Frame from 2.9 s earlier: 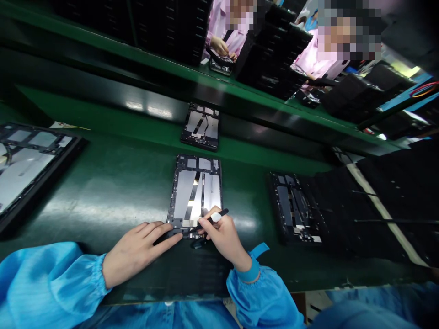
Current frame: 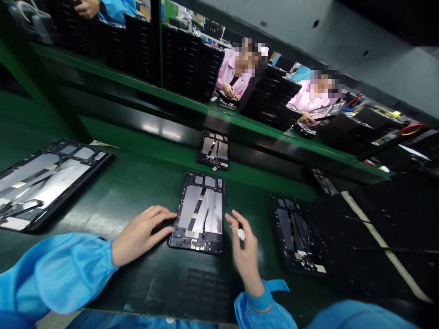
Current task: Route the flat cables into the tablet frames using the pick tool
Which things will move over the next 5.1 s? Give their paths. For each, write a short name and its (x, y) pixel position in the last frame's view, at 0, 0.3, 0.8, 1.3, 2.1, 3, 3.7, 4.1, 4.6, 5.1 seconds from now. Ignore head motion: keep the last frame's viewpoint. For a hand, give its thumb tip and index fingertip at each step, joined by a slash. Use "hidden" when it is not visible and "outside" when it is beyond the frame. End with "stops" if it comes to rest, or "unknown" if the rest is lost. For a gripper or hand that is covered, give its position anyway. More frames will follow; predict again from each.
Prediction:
black tweezers (pick tool) with white label: (241, 235) (200, 257) (211, 248) (211, 237) (211, 236) (209, 235) (207, 229) (218, 232) (202, 244) (198, 246)
left hand: (172, 227)/(178, 218) (174, 249)/(180, 247) (165, 249)/(178, 245) (162, 250)/(180, 245) (163, 250)/(179, 244) (170, 245)/(179, 243) (173, 247)/(179, 244) (179, 240)/(177, 249) (181, 244)/(183, 243) (177, 242)/(177, 248)
right hand: (233, 223)/(230, 212) (191, 244)/(183, 242) (199, 240)/(192, 226) (195, 238)/(195, 239) (197, 236)/(196, 243) (193, 237)/(193, 241) (190, 234)/(190, 238) (204, 227)/(197, 227) (187, 241)/(185, 243) (186, 242)/(183, 240)

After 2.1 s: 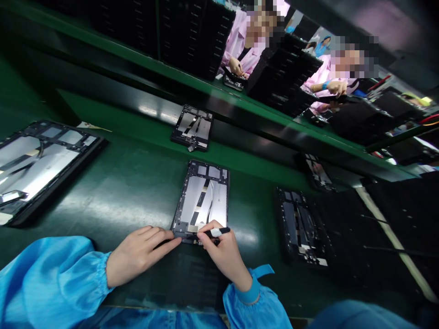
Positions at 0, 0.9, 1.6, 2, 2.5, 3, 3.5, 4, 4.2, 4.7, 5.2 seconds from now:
black tweezers (pick tool) with white label: (215, 232) (213, 231) (210, 223) (223, 229) (205, 240) (200, 242) (196, 244) (196, 245) (198, 245) (217, 255) (218, 256)
left hand: (164, 245)/(180, 239) (171, 242)/(180, 238) (174, 243)/(181, 239) (180, 236)/(178, 244) (182, 241)/(184, 238) (178, 237)/(178, 242) (163, 244)/(181, 240) (166, 242)/(180, 240) (163, 242)/(180, 239) (167, 242)/(182, 237) (167, 242)/(183, 237)
right hand: (199, 232)/(198, 238) (195, 233)/(195, 237) (191, 229)/(192, 232) (207, 223)/(199, 222) (189, 237)/(187, 238) (188, 237)/(184, 235) (188, 237)/(180, 238) (189, 238)/(179, 238) (190, 237)/(182, 237) (208, 247)/(199, 232) (206, 248)/(201, 247)

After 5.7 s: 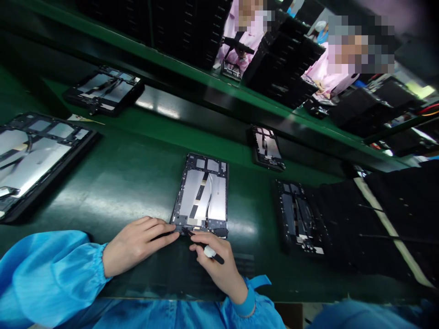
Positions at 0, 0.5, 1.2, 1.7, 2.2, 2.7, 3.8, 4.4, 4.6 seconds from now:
black tweezers (pick tool) with white label: (209, 251) (209, 251) (203, 250) (222, 219) (206, 207) (206, 207) (220, 217) (224, 218) (233, 212)
left hand: (161, 238)/(178, 233) (163, 236)/(179, 233) (164, 273)/(179, 276) (168, 257)/(178, 254) (169, 236)/(176, 234) (170, 236)/(176, 233) (163, 232)/(183, 231) (164, 233)/(187, 231) (170, 237)/(179, 231)
right hand: (196, 248)/(189, 241) (194, 247)/(188, 245) (184, 253)/(188, 256) (202, 221)/(208, 227) (186, 212)/(194, 216) (187, 214)/(193, 217) (203, 218)/(206, 223) (209, 215)/(211, 222) (217, 205)/(217, 214)

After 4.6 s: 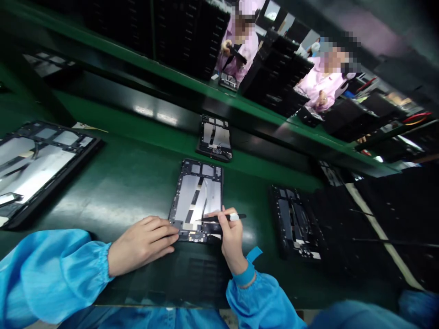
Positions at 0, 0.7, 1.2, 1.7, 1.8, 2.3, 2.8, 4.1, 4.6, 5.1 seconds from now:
black tweezers (pick tool) with white label: (232, 218) (228, 169) (230, 173) (233, 239) (239, 243) (199, 238) (199, 238) (215, 251) (210, 252) (214, 255)
open tablet frame with flat cables: (198, 200) (153, 106) (136, 102) stops
open tablet frame with flat cables: (215, 137) (215, 137) (205, 155) (200, 200) (200, 202) (201, 197) stops
left hand: (170, 242)/(179, 237) (157, 134)/(163, 125) (185, 159)/(185, 153) (171, 232)/(177, 204) (174, 236)/(183, 213) (180, 233)/(185, 237) (181, 233)/(180, 236) (162, 237)/(180, 232) (160, 237)/(180, 233) (158, 238)/(177, 235)
right hand: (216, 211)/(216, 219) (226, 164)/(228, 158) (223, 170)/(229, 163) (221, 243)/(225, 223) (223, 241)/(228, 222) (189, 235)/(183, 231) (186, 234)/(184, 229) (204, 245)/(194, 229) (197, 244)/(191, 241) (200, 247)/(193, 242)

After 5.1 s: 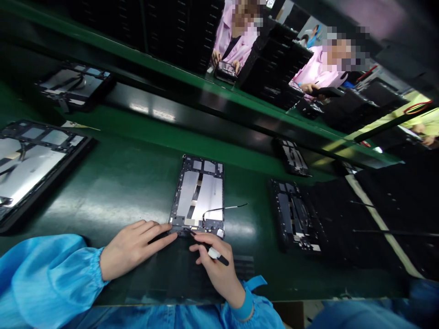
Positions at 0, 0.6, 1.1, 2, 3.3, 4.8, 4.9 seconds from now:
black tweezers (pick tool) with white label: (213, 252) (216, 250) (201, 258) (203, 206) (220, 212) (237, 220) (235, 215)
left hand: (156, 238)/(176, 233) (160, 261)/(177, 258) (165, 289)/(177, 287) (165, 237)/(173, 235) (156, 235)/(177, 234) (168, 235)/(182, 233) (172, 241)/(180, 234)
right hand: (199, 245)/(192, 240) (195, 249)/(192, 248) (181, 265)/(185, 267) (183, 212)/(191, 215) (201, 212)/(205, 219) (222, 210)/(222, 217) (225, 209)/(223, 215)

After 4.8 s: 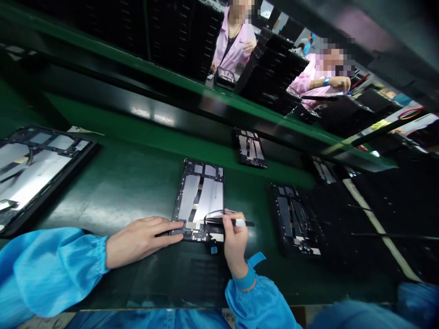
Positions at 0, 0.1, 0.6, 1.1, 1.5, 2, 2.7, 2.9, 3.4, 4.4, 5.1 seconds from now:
black tweezers (pick tool) with white label: (238, 223) (236, 218) (245, 185) (254, 162) (244, 190) (237, 233) (197, 239) (195, 240) (193, 241) (195, 238) (193, 241)
open tablet frame with flat cables: (200, 199) (199, 199) (163, 122) (141, 103) stops
open tablet frame with flat cables: (250, 148) (250, 148) (250, 148) (240, 140) (221, 168) (200, 198) stops
left hand: (170, 238)/(184, 236) (175, 244)/(182, 236) (170, 146)/(173, 139) (228, 160)/(227, 152) (202, 187)/(201, 168) (175, 235)/(177, 209) (180, 233)/(180, 234) (180, 234)/(178, 236) (174, 238)/(181, 228) (182, 237)/(181, 231) (174, 235)/(178, 235)
right hand: (224, 213)/(223, 220) (226, 212)/(224, 218) (240, 178)/(235, 174) (252, 156)/(255, 156) (235, 188)/(241, 177) (223, 234)/(227, 213) (187, 233)/(181, 226) stops

